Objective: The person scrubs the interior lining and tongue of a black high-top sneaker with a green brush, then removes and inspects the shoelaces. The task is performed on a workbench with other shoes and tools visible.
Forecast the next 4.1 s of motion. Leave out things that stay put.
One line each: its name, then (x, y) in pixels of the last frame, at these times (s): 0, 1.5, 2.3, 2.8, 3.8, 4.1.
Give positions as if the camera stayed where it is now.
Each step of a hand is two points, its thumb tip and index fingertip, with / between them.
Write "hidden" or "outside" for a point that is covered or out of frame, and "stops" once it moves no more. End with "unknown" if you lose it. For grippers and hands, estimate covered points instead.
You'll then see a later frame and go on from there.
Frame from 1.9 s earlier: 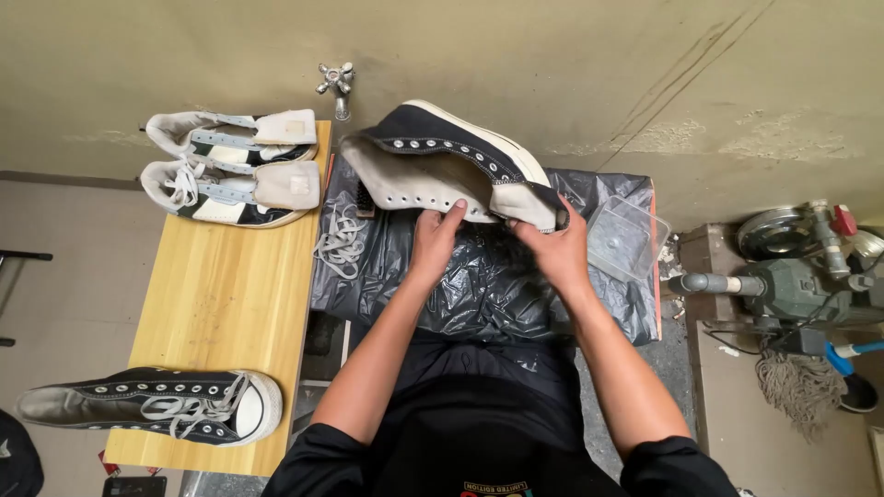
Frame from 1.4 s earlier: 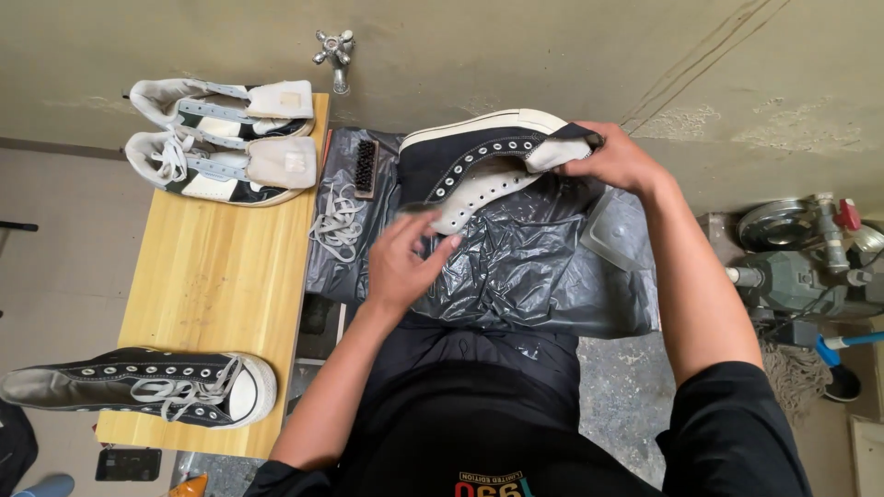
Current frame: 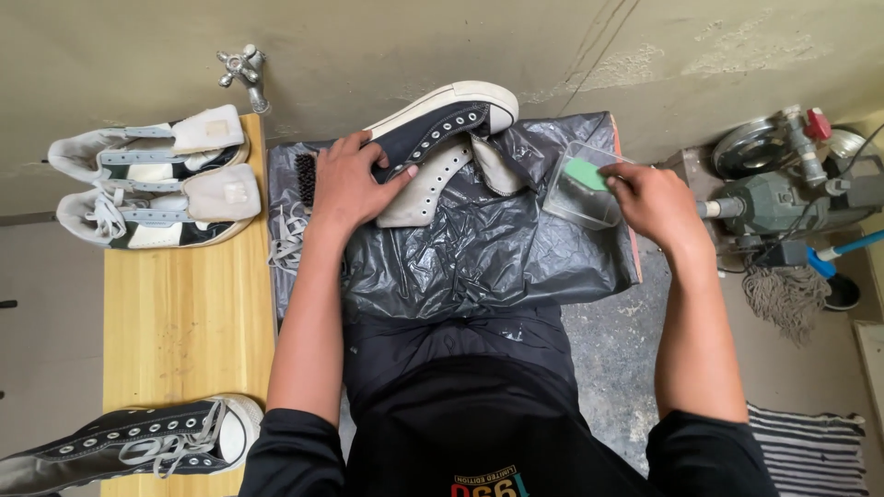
small green brush: (586, 174) (445, 185) (455, 172) (412, 213) (456, 168) (458, 172)
left hand: (413, 173)/(385, 170) (419, 197)/(409, 142) (411, 187)/(407, 140) (411, 180)/(408, 138) (411, 182)/(407, 139) (417, 189)/(410, 143)
right hand: (613, 182)/(603, 175) (444, 213)/(437, 186) (459, 200)/(456, 166) (433, 236)/(417, 215) (462, 195)/(456, 159) (458, 203)/(451, 173)

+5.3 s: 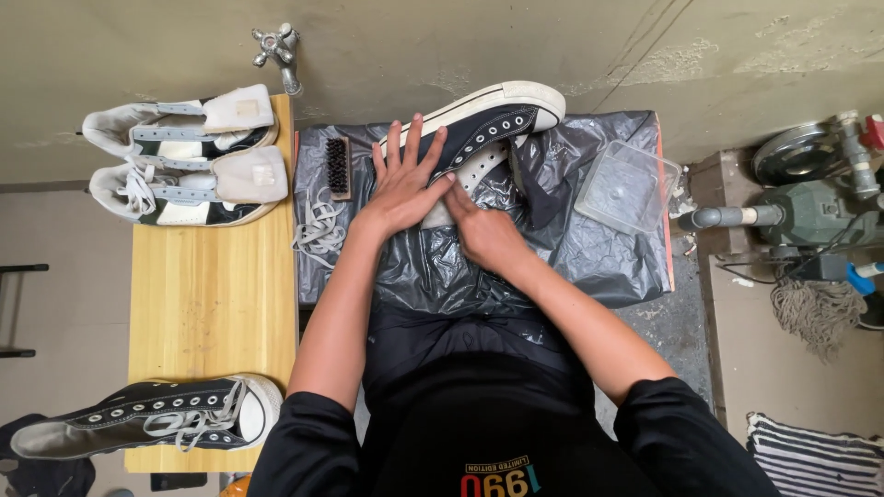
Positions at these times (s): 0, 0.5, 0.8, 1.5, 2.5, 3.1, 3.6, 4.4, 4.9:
left hand: (455, 177)/(447, 128) (455, 182)/(447, 132) (457, 179)/(448, 131) (457, 178)/(446, 130) (456, 175)/(446, 129) (457, 174)/(448, 128) (453, 203)/(448, 129) (466, 195)/(446, 128) (470, 193)/(445, 126)
right hand: (470, 228)/(444, 192) (505, 195)/(499, 151) (467, 206)/(457, 178) (512, 195)/(506, 148) (513, 186)/(503, 144) (468, 250)/(438, 223) (473, 197)/(472, 173) (506, 185)/(497, 146) (466, 253)/(438, 227)

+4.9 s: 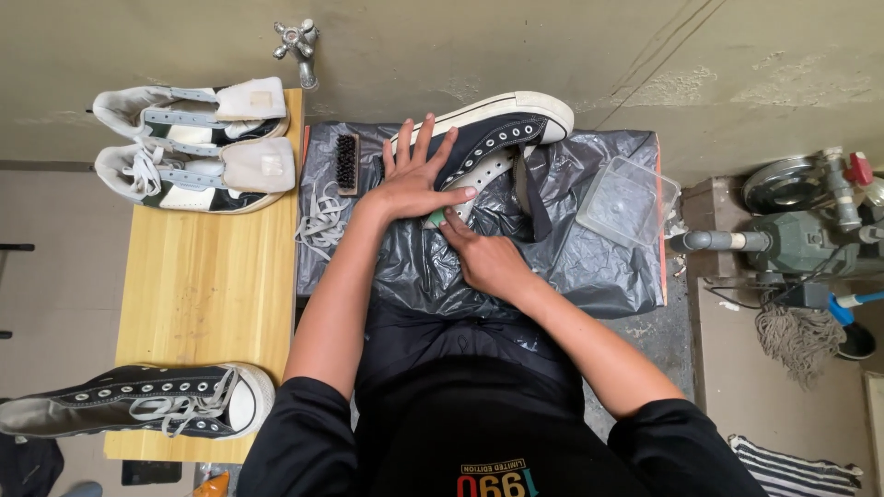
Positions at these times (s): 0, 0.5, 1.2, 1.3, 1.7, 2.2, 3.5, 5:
small green brush: (438, 218) (443, 210) (452, 197) hidden hidden hidden (440, 210) hidden
left hand: (478, 195)/(457, 129) (472, 123)/(453, 102) (465, 95)/(444, 135) stops
right hand: (469, 254)/(442, 227) (512, 195)/(502, 160) (476, 228)/(450, 207) (497, 189)/(484, 160) (464, 230)/(443, 199) (506, 200)/(500, 157) (469, 250)/(444, 222) (505, 191)/(491, 151)

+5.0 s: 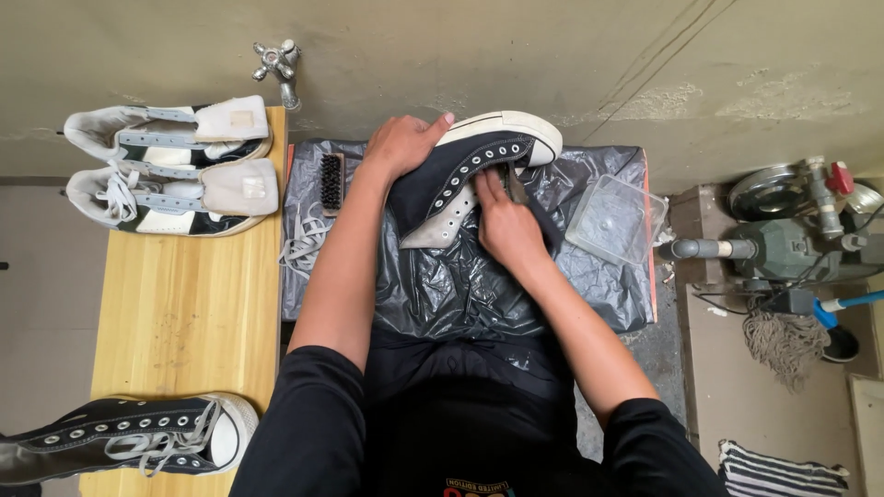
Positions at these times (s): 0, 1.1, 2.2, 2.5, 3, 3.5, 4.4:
right hand: (492, 213)/(477, 173) (490, 220)/(479, 179) (451, 252)/(432, 224) (450, 259)/(425, 235) (449, 237)/(436, 216) (482, 214)/(476, 173) (455, 230)/(440, 210)

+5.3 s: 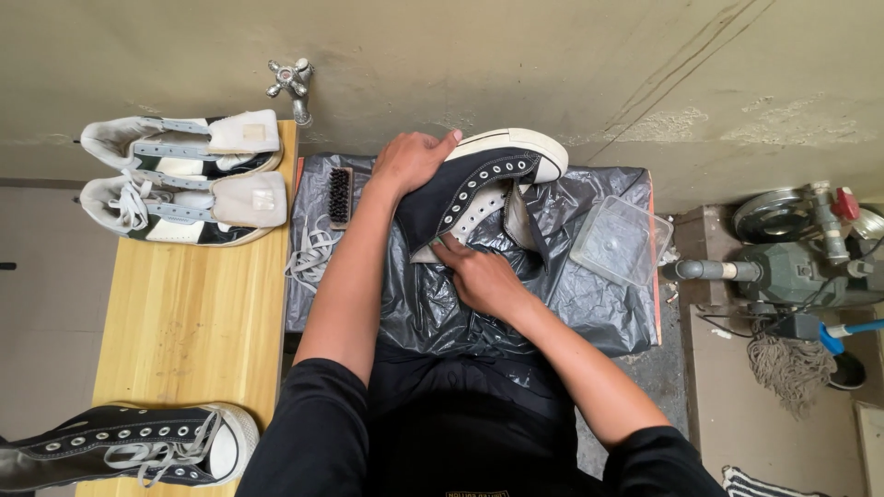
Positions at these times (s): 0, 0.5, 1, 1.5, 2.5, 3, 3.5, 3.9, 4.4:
right hand: (466, 276)/(436, 253) (482, 239)/(468, 202) (478, 258)/(457, 231) (468, 248)/(456, 228) (460, 248)/(447, 234) (444, 275)/(424, 249) (463, 253)/(457, 212) (466, 243)/(455, 226) (447, 274)/(428, 245)

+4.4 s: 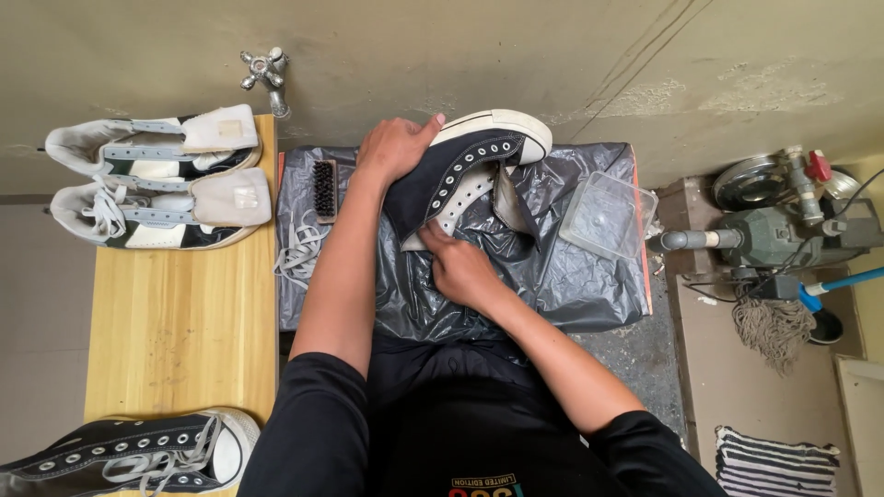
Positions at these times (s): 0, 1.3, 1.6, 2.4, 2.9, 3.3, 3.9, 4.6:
small green brush: hidden (428, 226) hidden hidden (425, 244) hidden hidden (462, 218)
right hand: (440, 261)/(419, 233) (445, 260)/(422, 237) (460, 217)/(446, 202) (432, 227)/(429, 229) (459, 268)/(431, 251) (415, 236)/(410, 235) (434, 232)/(431, 234) (482, 268)/(459, 233)

